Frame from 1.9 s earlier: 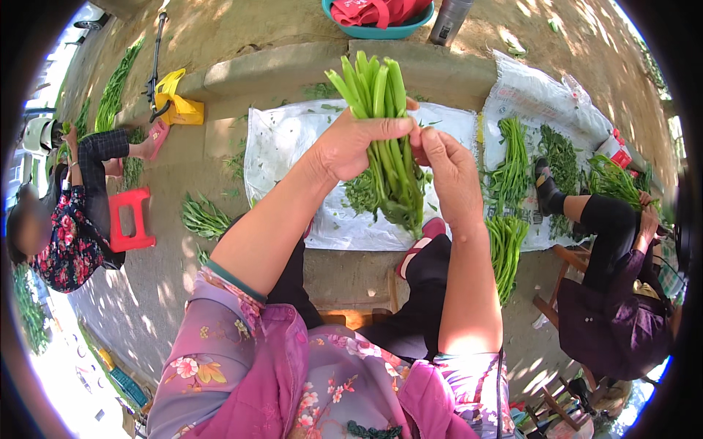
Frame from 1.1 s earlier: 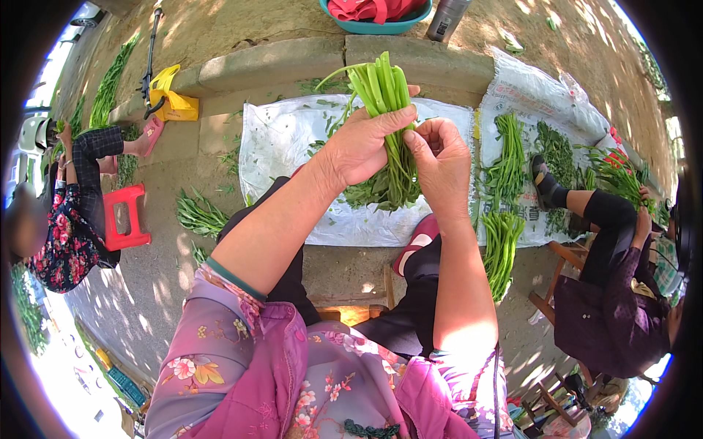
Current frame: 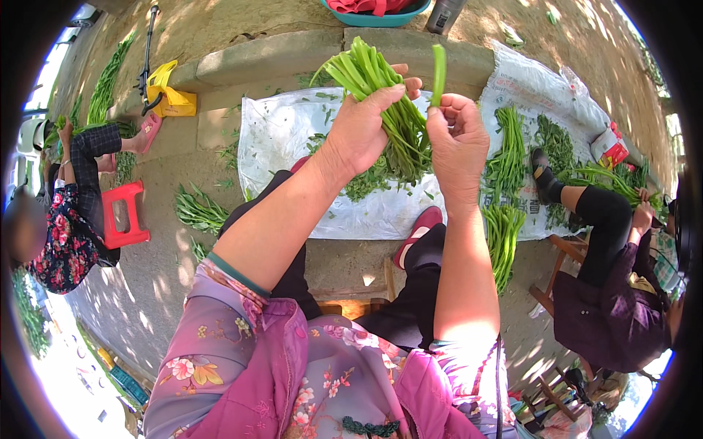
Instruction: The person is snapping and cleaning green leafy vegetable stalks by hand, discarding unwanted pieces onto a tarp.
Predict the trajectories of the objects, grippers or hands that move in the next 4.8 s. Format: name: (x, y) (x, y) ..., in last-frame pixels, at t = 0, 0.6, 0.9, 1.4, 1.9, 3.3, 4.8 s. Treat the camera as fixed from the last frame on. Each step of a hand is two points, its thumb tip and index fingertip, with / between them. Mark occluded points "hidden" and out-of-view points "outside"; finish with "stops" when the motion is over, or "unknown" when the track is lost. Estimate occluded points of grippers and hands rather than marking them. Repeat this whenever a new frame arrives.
bunch of leafy green stalks: (393, 113) (385, 110) (368, 107) (343, 108) (332, 106) (339, 108) (379, 112)
single thick green stalk: (435, 101) (470, 138) (475, 152) (482, 172) (488, 177) (435, 164) (459, 123)
left hand: (400, 87)/(406, 72) (366, 56)/(381, 55) (329, 43)/(351, 44) (268, 39)/(295, 36) (236, 47)/(262, 41) (277, 41)/(290, 44) (383, 71)/(395, 67)
right hand: (434, 111)/(438, 101) (496, 111)/(485, 98) (516, 122)/(502, 108) (533, 136)/(520, 123) (546, 143)/(534, 130) (415, 122)/(400, 136) (432, 115)/(431, 115)

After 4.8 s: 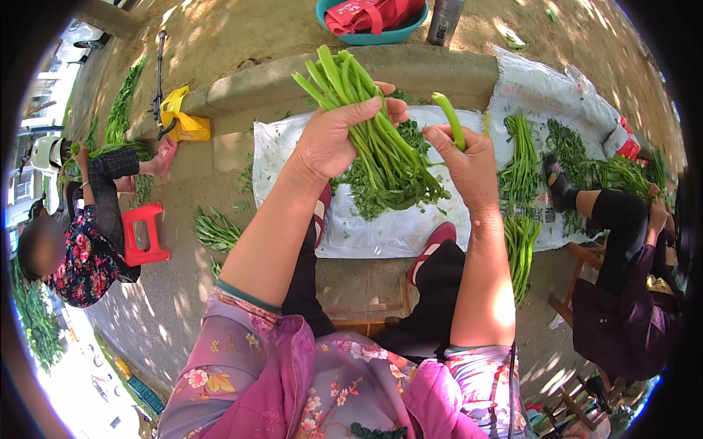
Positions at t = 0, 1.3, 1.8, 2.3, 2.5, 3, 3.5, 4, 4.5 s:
bunch of leafy green stalks: (376, 137) (382, 152) (398, 169) (410, 176) (394, 156) (352, 120) (344, 119) (334, 128) (332, 124)
single thick green stalk: (458, 140) (465, 160) (439, 134) (420, 127) hidden hidden hidden hidden hidden
left hand: (375, 97)/(389, 89) (372, 91)/(384, 110) (416, 134)/(420, 139) (426, 133)/(428, 136) (380, 91)/(386, 92) (274, 62)/(296, 60) (288, 64)/(312, 63) (293, 68)/(308, 68) (275, 66)/(289, 68)
right hand: (430, 135)/(431, 135) (452, 136)/(436, 133) (442, 122)/(424, 114) (433, 118)/(423, 109) (472, 117)/(461, 112) (439, 132)/(434, 133) (400, 145)/(405, 133) (431, 138)/(418, 136) (444, 144)/(432, 143)

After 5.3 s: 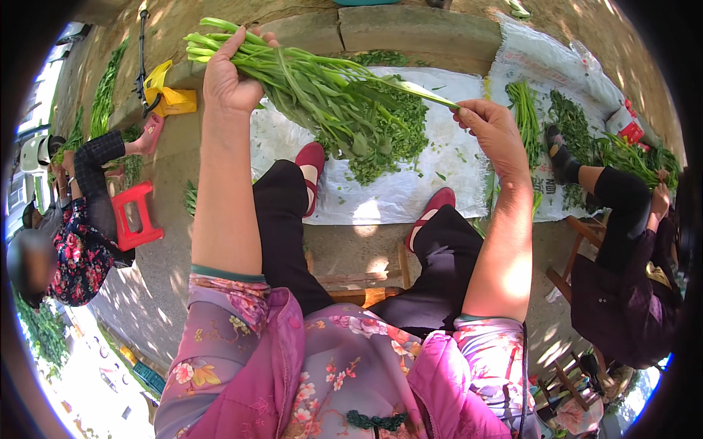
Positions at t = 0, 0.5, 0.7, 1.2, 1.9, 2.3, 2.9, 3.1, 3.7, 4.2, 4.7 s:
left hand: (242, 32)/(253, 33) (243, 32)/(249, 33) (246, 30)/(252, 33) (234, 36)/(238, 38) (234, 36)/(239, 38) (233, 35)/(241, 39) (231, 35)/(238, 38) (227, 36)/(234, 38) stops
right hand: (460, 111)/(455, 110) (470, 106)/(459, 113) (477, 98)/(466, 104) (482, 94)/(476, 92) (411, 116)/(410, 110) (399, 112)/(401, 105) (411, 110)/(417, 107) (423, 103)/(427, 107) (436, 98)/(431, 104) (449, 98)/(445, 100) (442, 98)/(444, 89)

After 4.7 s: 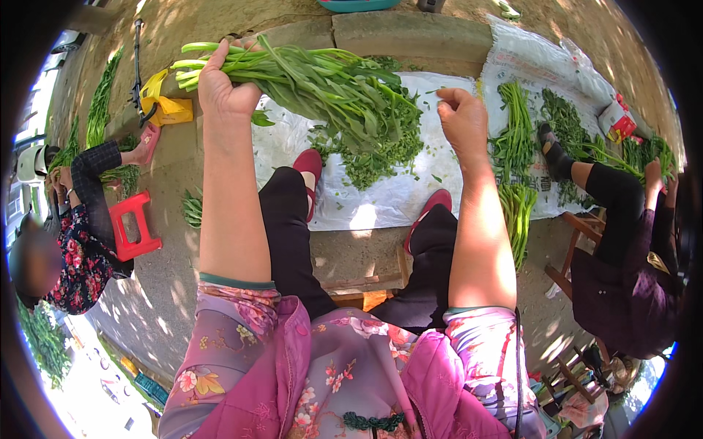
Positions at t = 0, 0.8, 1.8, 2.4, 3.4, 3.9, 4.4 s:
bunch of leafy green stalks: (308, 80) (299, 78) (284, 67) (294, 56) (284, 57) stops
left hand: (223, 44)/(227, 46) (224, 43)/(229, 45) (198, 56)/(210, 54) (193, 61)/(204, 54) (183, 63)/(195, 55) (190, 58)/(201, 52) (190, 53)/(204, 44)
right hand: (434, 101)/(437, 92) (404, 108)/(406, 114) (401, 115)/(404, 125) (400, 106)/(397, 108) (389, 99)/(390, 95) (391, 102)/(389, 106) (392, 122)/(396, 123)

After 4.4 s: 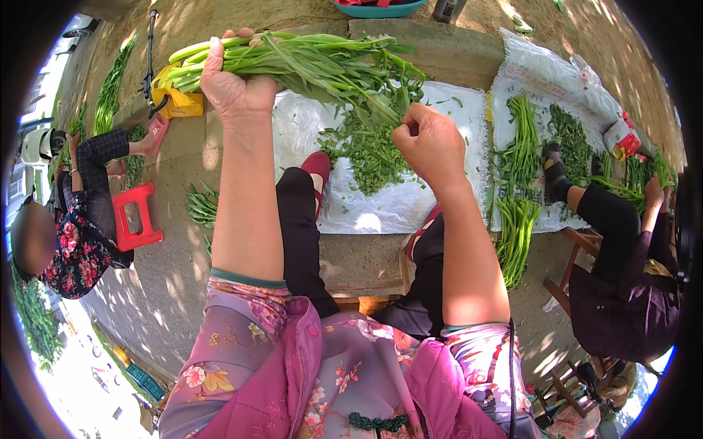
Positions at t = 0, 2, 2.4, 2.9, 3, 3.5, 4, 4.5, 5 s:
bunch of leafy green stalks: (308, 63) (306, 58) (310, 59) (307, 59) (308, 58) (309, 61) (322, 61) stops
left hand: (213, 44)/(227, 36) (217, 44)/(229, 39) (221, 44)/(233, 36) (225, 36)/(238, 30) (216, 38)/(230, 33) (216, 40)/(230, 33) (233, 34)/(249, 29) (228, 35)/(243, 29) (235, 31)/(252, 26)
right hand: (408, 130)/(412, 131) (393, 125)/(398, 124) (412, 128)/(413, 132) (422, 142)/(427, 145) (426, 144)/(431, 148) (433, 137)/(435, 130) (407, 119)/(414, 112) (417, 114)/(413, 117) (414, 134)/(420, 136)

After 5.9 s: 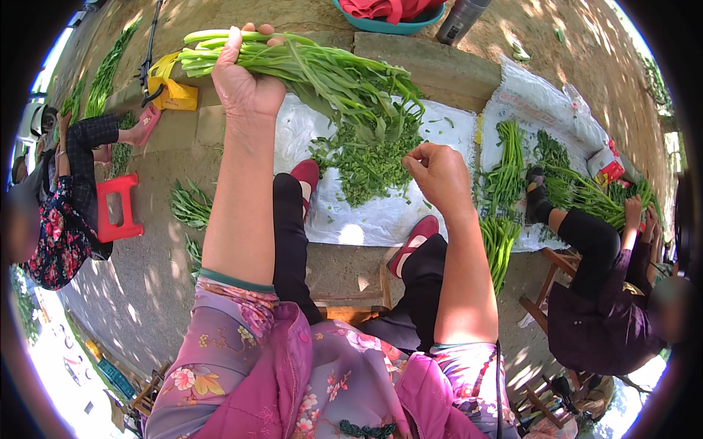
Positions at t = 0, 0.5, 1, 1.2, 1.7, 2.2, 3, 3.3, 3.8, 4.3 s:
bunch of leafy green stalks: (321, 71) (339, 74) (340, 75) (339, 76) (335, 73) (335, 77) (340, 80) (340, 82) (330, 76) (333, 78)
left hand: (234, 32)/(249, 27) (259, 30)/(275, 28) (264, 29)/(280, 27) (265, 29)/(281, 27) (252, 30)/(268, 28) (255, 30)/(269, 29) (266, 28)/(280, 27) (268, 27)/(282, 26) (246, 31)/(259, 31) (254, 31)/(269, 30)
right hand: (414, 163)/(412, 161) (411, 135)/(411, 133) (422, 134)/(418, 137) (430, 132)/(427, 136) (473, 126)/(466, 128) (436, 125)/(431, 120) (418, 137)/(420, 140) (428, 132)/(428, 136) (457, 123)/(455, 128) (410, 131)/(411, 121)

